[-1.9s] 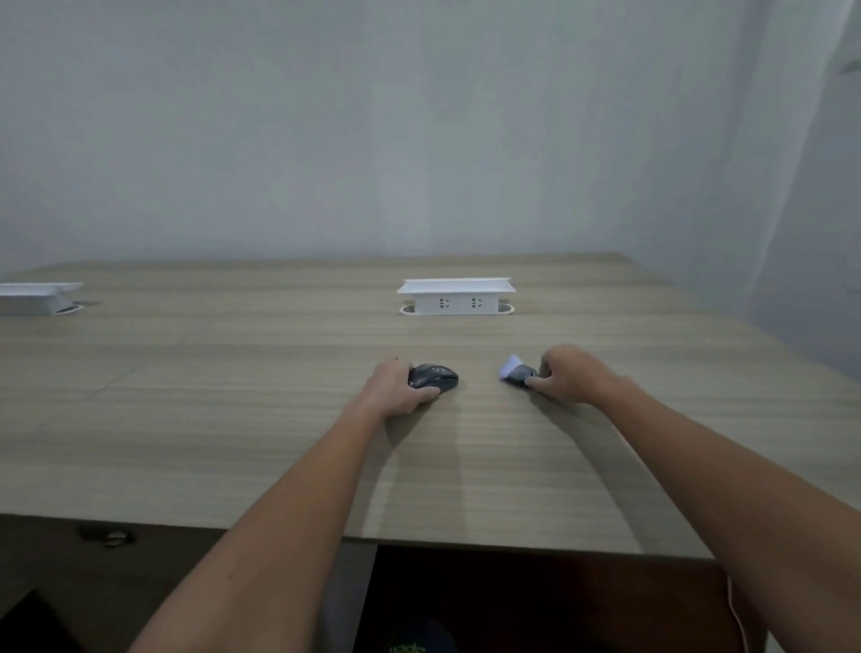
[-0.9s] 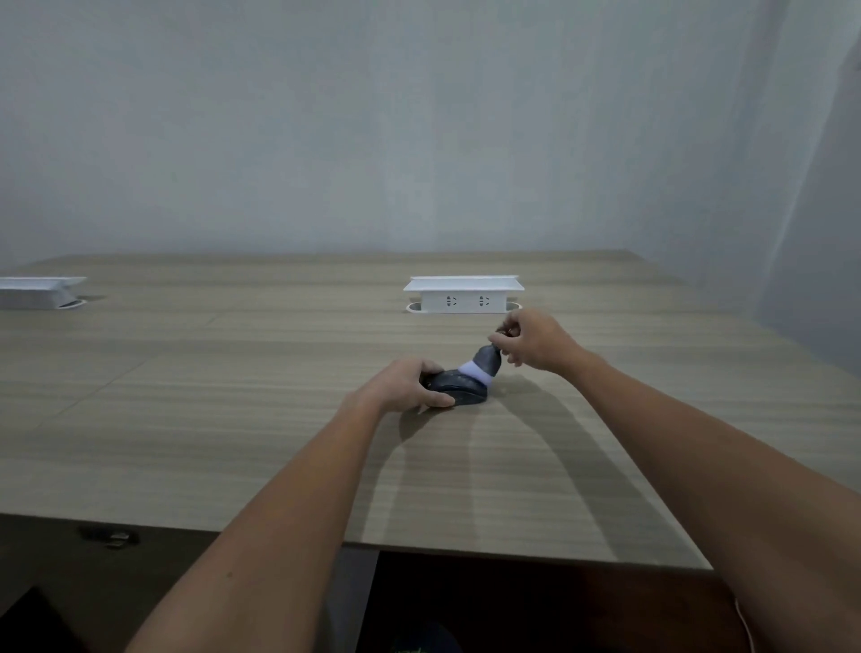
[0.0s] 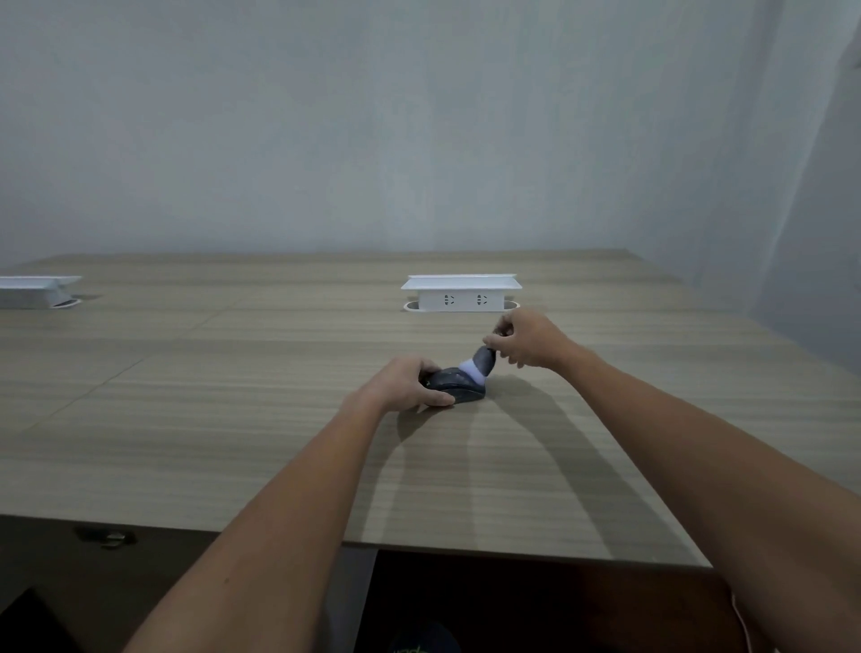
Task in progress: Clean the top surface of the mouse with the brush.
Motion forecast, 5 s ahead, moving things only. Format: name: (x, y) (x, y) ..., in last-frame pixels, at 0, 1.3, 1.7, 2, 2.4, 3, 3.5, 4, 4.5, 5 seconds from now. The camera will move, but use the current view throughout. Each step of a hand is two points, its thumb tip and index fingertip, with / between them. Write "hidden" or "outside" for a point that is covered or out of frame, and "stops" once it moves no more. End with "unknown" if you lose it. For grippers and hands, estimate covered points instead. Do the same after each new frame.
dark brush with pale bristles: (484, 357) (500, 358) (484, 354) (483, 354) (482, 360) (472, 358) (483, 356) (489, 360) (492, 354) (507, 371)
left hand: (452, 401)/(446, 390) (457, 402)/(445, 394) (460, 402)/(444, 395) (461, 403)/(442, 396) (461, 404)/(444, 395) (462, 405)/(443, 398) (463, 405)/(446, 395) (463, 406)/(447, 395) (468, 401)/(443, 375) (448, 372)/(449, 366)
right hand: (488, 339)/(498, 345) (499, 340)/(503, 348) (490, 341)/(494, 350) (488, 341)/(491, 348) (487, 347)/(492, 356) (478, 342)/(483, 350) (482, 342)/(487, 348) (494, 348)/(496, 355) (497, 342)/(498, 349) (507, 360)/(504, 364)

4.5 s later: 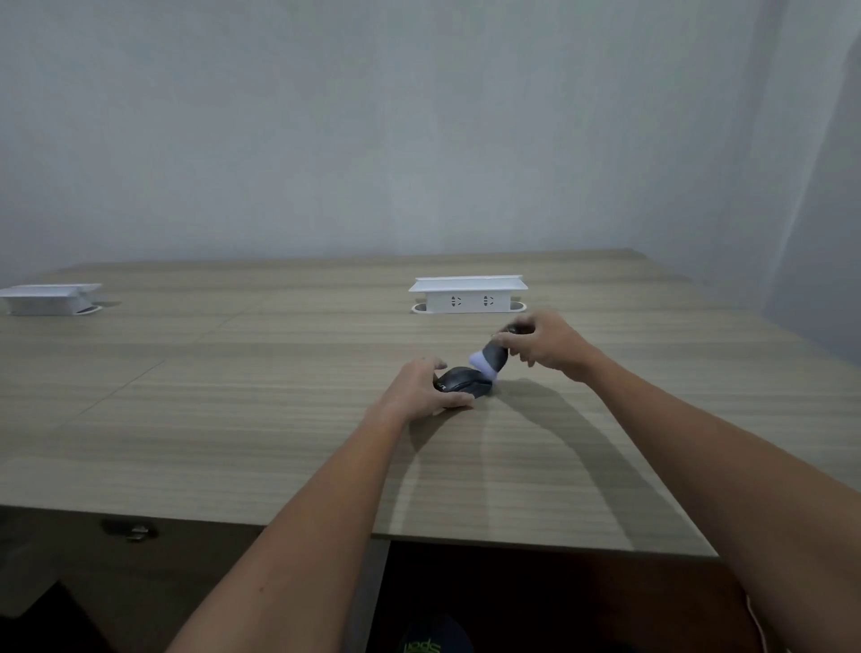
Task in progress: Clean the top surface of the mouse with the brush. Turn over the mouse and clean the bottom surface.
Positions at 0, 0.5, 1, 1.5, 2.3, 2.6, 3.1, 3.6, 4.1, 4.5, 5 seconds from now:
dark brush with pale bristles: (495, 353) (510, 369) (490, 373) (493, 366) (500, 372) (500, 368) (478, 376) (490, 364) (494, 375) (496, 365) (484, 383)
left hand: (472, 399)/(448, 375) (452, 371)/(453, 366) stops
right hand: (500, 341)/(500, 348) (509, 359)/(507, 362) (495, 364)/(493, 368) (493, 352)/(490, 356) (496, 359)/(495, 366) (494, 355)/(493, 360) (477, 359)/(481, 368) (488, 350)/(491, 357) (494, 364)/(494, 366) (489, 356)/(488, 357) (485, 368)/(483, 372)

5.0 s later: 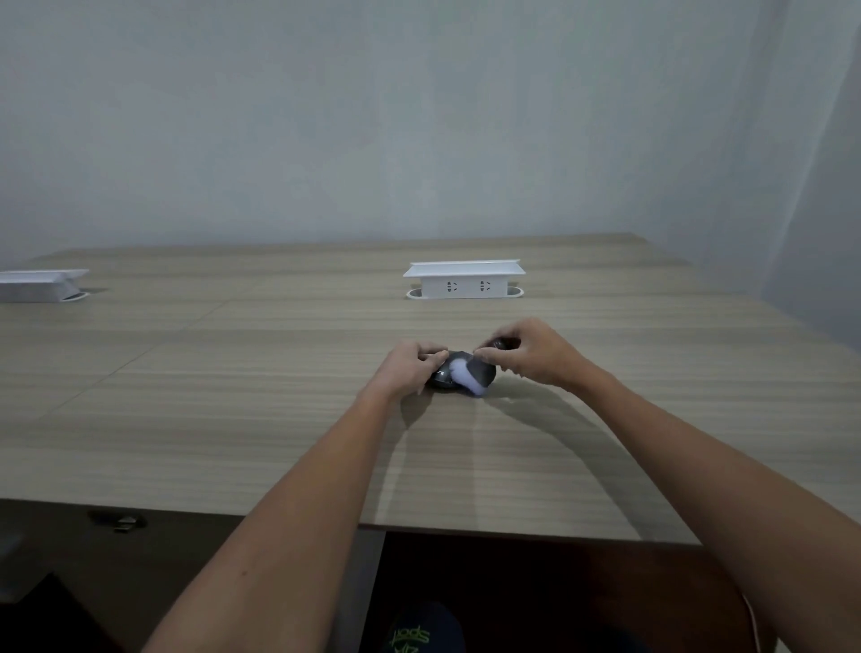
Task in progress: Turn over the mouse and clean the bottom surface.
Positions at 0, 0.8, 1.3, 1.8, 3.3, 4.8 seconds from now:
black computer mouse: (447, 373) (447, 373) (449, 372) (451, 371) (463, 374) (466, 374)
dark brush with pale bristles: (482, 369) (473, 368) (478, 356) (488, 360) (481, 331) (490, 345)
left hand: (444, 355)/(447, 353) (445, 353)/(451, 352) (443, 353)/(452, 353) (445, 354)/(449, 352) (442, 377)/(440, 344) (462, 393)/(456, 368)
right hand: (483, 354)/(481, 358) (472, 348)/(472, 358) (476, 344)/(478, 359) (484, 345)/(487, 355) (478, 310)/(490, 323) (490, 328)/(503, 338)

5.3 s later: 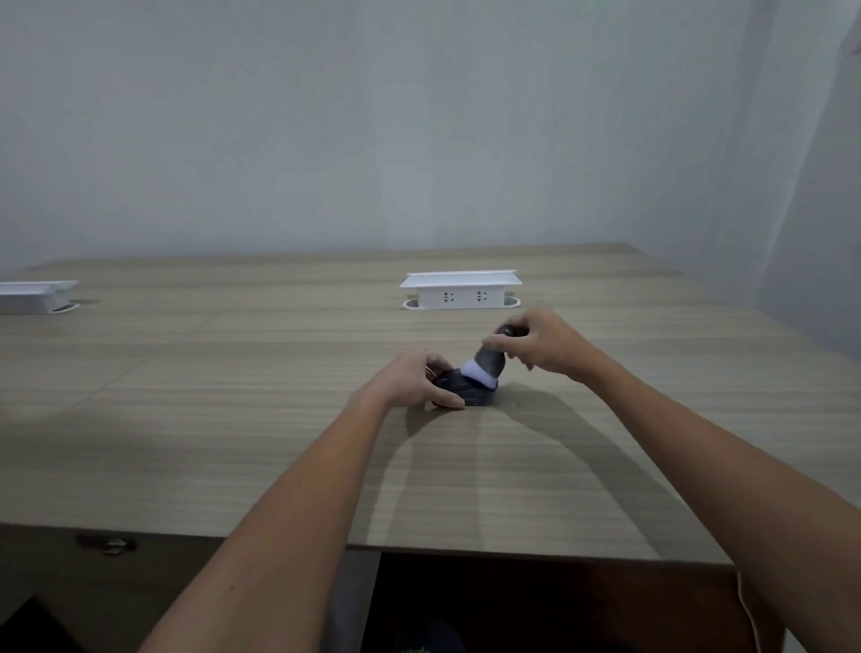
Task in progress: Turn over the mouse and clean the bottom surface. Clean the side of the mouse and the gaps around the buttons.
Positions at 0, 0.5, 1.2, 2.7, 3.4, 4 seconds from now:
dark brush with pale bristles: (491, 358) (498, 354) (493, 358) (513, 374) (501, 378) (509, 366)
left hand: (461, 406)/(454, 378) (462, 407)/(453, 379) (463, 377)/(447, 357) (457, 372)/(461, 367) stops
right hand: (492, 341)/(499, 351) (496, 338)/(505, 350) (498, 344)/(504, 356) (508, 357)/(509, 365) (494, 360)/(500, 370) (499, 353)/(504, 361)

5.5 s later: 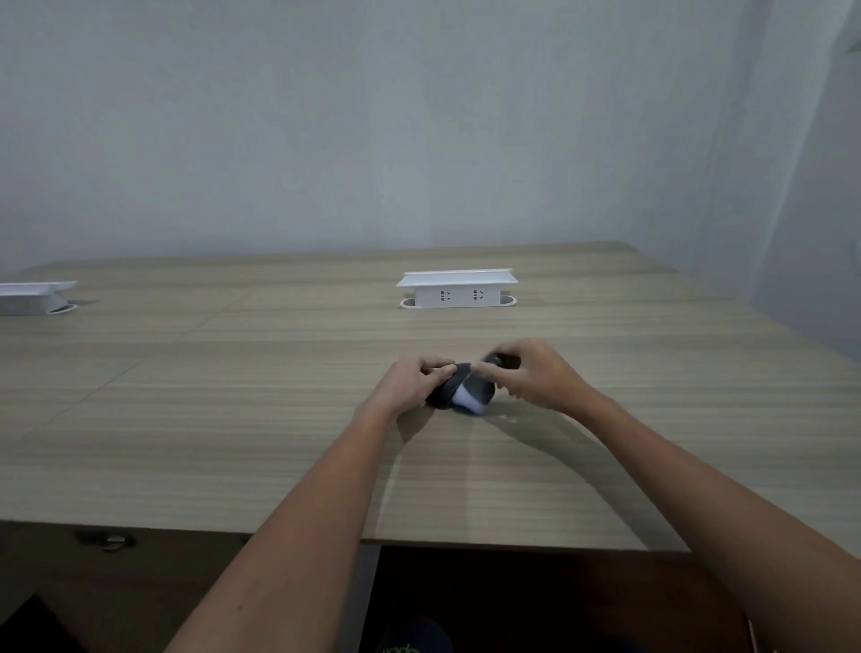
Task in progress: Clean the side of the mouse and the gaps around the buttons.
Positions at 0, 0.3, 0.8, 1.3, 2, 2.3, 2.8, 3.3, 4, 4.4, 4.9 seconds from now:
dark brush with pale bristles: (480, 386) (508, 360) (506, 355) (493, 357) (495, 360) (491, 370) (497, 358) (496, 373) (481, 392) (498, 386) (511, 371)
left hand: (451, 367)/(455, 363) (453, 364)/(458, 364) (466, 401)/(457, 382) (446, 411)/(458, 379) (434, 378)/(433, 351) (440, 371)/(439, 371) (448, 369)/(450, 369) (447, 368)/(454, 366) (462, 367)/(469, 371) stops
right hand: (477, 367)/(483, 375) (506, 340)/(511, 350) (501, 340)/(507, 348) (493, 338)/(497, 347) (499, 342)/(506, 359) (494, 352)/(497, 365) (490, 343)/(491, 348) (493, 357)/(496, 367) (477, 374)/(479, 380) (490, 367)/(494, 373) (507, 352)/(514, 363)

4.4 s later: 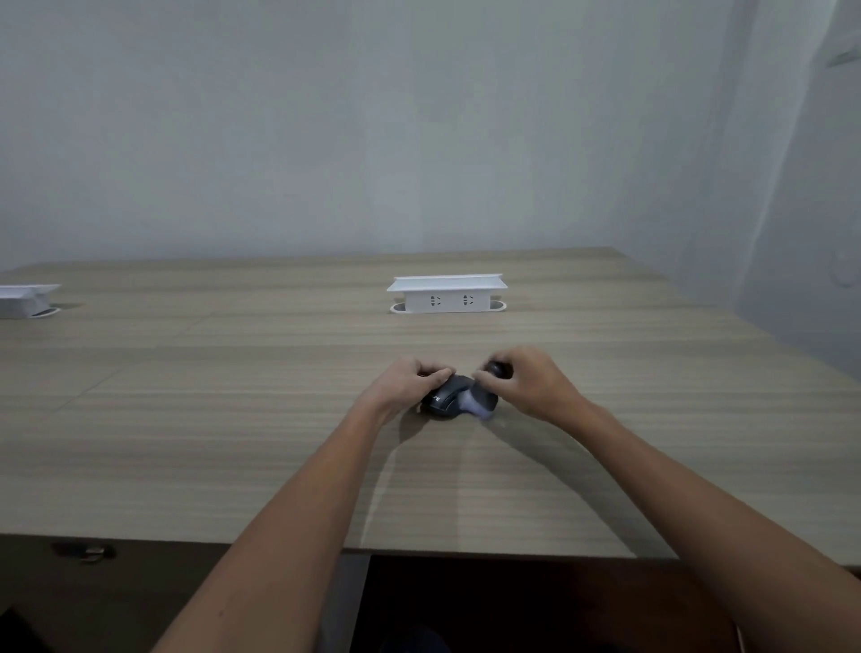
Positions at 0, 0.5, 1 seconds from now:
dark brush with pale bristles: (486, 393) (499, 378) (501, 375)
right hand: (478, 374)/(482, 380) (495, 359)/(501, 370) (494, 368)/(500, 373)

